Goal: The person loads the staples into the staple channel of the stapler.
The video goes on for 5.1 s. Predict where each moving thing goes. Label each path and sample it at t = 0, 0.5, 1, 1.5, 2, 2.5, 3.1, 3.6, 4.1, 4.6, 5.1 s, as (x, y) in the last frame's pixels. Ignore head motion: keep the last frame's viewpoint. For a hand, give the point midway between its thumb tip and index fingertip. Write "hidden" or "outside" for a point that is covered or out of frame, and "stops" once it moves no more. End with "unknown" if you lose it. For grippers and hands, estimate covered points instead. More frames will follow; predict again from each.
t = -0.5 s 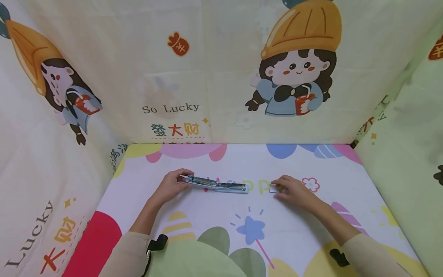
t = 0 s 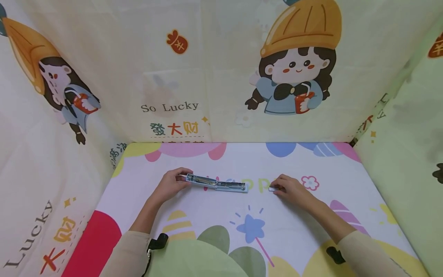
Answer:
silver strip of staples: (273, 189) (272, 189) (262, 184) (250, 181) (238, 180) (230, 181) (226, 183) stops
right hand: (273, 191) (272, 191) (263, 187) (251, 184) (239, 182) (229, 184) (226, 186) stops

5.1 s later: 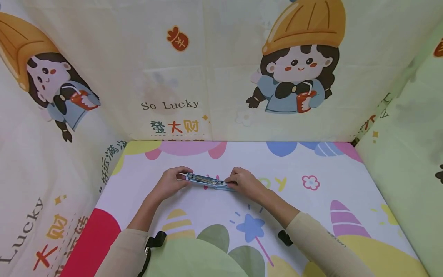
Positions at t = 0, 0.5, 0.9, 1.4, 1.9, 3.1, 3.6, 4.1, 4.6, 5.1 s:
silver strip of staples: (226, 183) (226, 184) (226, 183) hidden hidden hidden (240, 183) stops
left hand: (190, 179) (190, 179) (190, 179) (190, 178) (191, 178) (190, 178) (190, 178) (191, 178) (193, 176) (198, 174)
right hand: (226, 186) (226, 186) (226, 186) (226, 186) (226, 189) (238, 189) (241, 185) (244, 188) stops

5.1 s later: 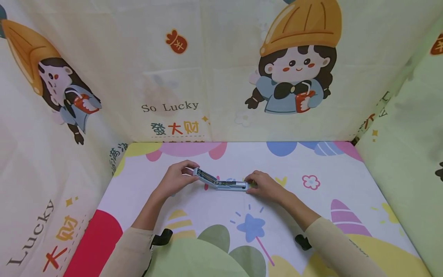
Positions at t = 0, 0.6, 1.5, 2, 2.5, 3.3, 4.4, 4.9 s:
light blue stapler: (220, 184) (223, 184) (228, 183) (232, 183) stops
left hand: (198, 174) (208, 172) (225, 174) (237, 177) (244, 181) stops

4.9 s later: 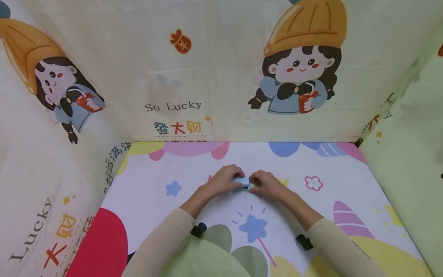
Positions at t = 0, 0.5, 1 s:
left hand: (244, 183) (240, 176) (224, 169)
right hand: (249, 188) (253, 186) (266, 176)

